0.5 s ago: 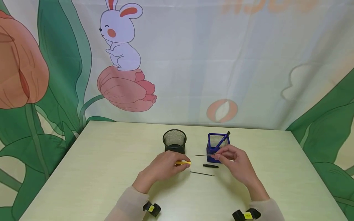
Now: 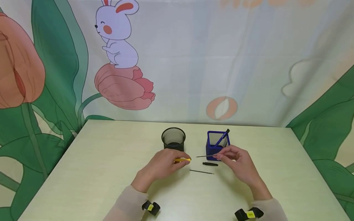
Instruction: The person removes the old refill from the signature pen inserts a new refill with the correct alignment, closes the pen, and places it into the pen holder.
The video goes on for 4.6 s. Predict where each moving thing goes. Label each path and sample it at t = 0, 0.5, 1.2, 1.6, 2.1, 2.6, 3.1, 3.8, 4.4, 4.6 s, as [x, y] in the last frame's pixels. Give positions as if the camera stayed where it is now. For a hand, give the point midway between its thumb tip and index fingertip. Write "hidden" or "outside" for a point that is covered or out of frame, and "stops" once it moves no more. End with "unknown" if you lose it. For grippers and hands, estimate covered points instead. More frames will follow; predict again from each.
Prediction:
thin pen refill: [207, 156] [207, 157] [204, 159] [204, 159] [203, 160] [202, 161] stops
right hand: [210, 151] [210, 152] [208, 154] [207, 155] [206, 156] [202, 157] [200, 158] stops

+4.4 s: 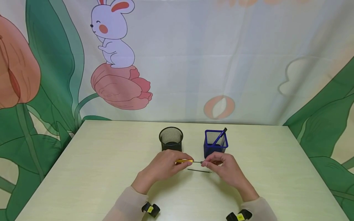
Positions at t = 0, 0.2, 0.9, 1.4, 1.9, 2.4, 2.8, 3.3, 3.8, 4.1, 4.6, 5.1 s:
thin pen refill: [197, 162] [197, 162] [198, 162] [197, 165] [197, 166] [197, 166] [197, 167] [196, 169] stops
left hand: [187, 156] [186, 156] [187, 157] [188, 159] [188, 160] [188, 160] stops
right hand: [197, 158] [196, 158] [196, 158] [194, 160] [195, 161] [194, 161] [194, 162] [194, 163] [192, 164] stops

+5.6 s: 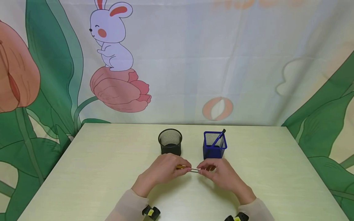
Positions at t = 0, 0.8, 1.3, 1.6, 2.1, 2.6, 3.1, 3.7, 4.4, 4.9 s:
right hand: [192, 164] [194, 163] [195, 162] [195, 162] [196, 162] [197, 163] [199, 161] [201, 158] stops

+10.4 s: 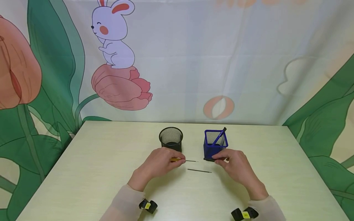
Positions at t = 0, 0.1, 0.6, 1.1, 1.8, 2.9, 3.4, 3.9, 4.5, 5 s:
black pen grip section: [211, 160] [210, 160] [209, 161] [208, 162] [206, 163] stops

